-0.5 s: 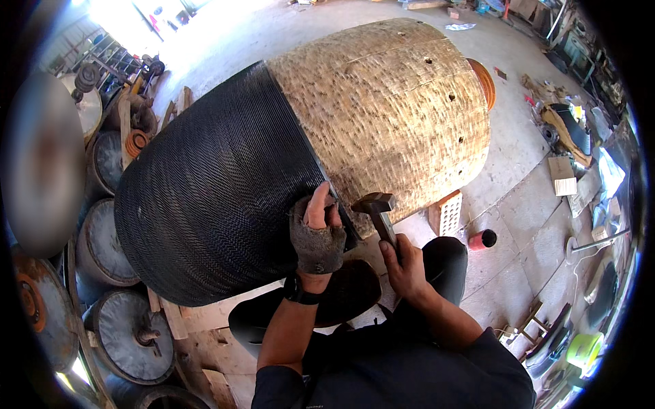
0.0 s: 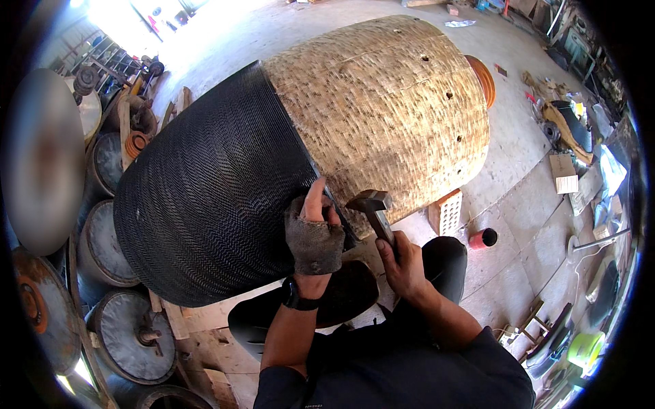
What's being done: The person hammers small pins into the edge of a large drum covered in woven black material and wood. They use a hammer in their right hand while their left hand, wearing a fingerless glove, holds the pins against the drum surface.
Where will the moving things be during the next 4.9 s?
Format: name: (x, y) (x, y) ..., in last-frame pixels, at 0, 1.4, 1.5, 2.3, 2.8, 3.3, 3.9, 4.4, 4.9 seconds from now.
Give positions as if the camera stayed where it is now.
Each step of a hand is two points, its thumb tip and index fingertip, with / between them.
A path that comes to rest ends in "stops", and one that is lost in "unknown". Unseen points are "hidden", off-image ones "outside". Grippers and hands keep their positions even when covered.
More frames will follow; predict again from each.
metal hammer: (376, 213) (371, 214) (372, 210) (384, 211) (433, 232) (374, 214) (413, 229) (386, 218) (386, 219)
left hand: (328, 209)/(320, 179) (362, 286)/(359, 274) (361, 288)/(358, 277) (368, 289)/(367, 278) (368, 290)/(366, 280) (368, 291)/(366, 280) (362, 283)/(359, 273) (283, 205)/(281, 190) (272, 200)/(275, 183)
right hand: (379, 244)/(387, 246) (387, 241)/(393, 231) (385, 240)/(392, 233) (388, 241)/(393, 237) (401, 246)/(400, 245) (386, 240)/(391, 234) (386, 246)/(392, 241) stops

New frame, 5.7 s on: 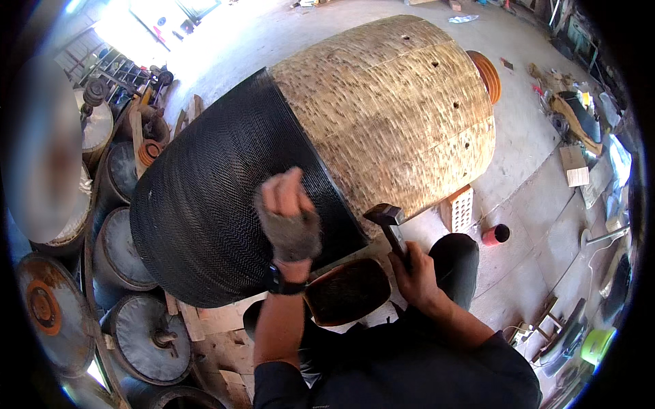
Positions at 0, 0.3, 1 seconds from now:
left hand: (302, 188)/(298, 170) (348, 224)/(345, 200) (354, 216)/(336, 184)

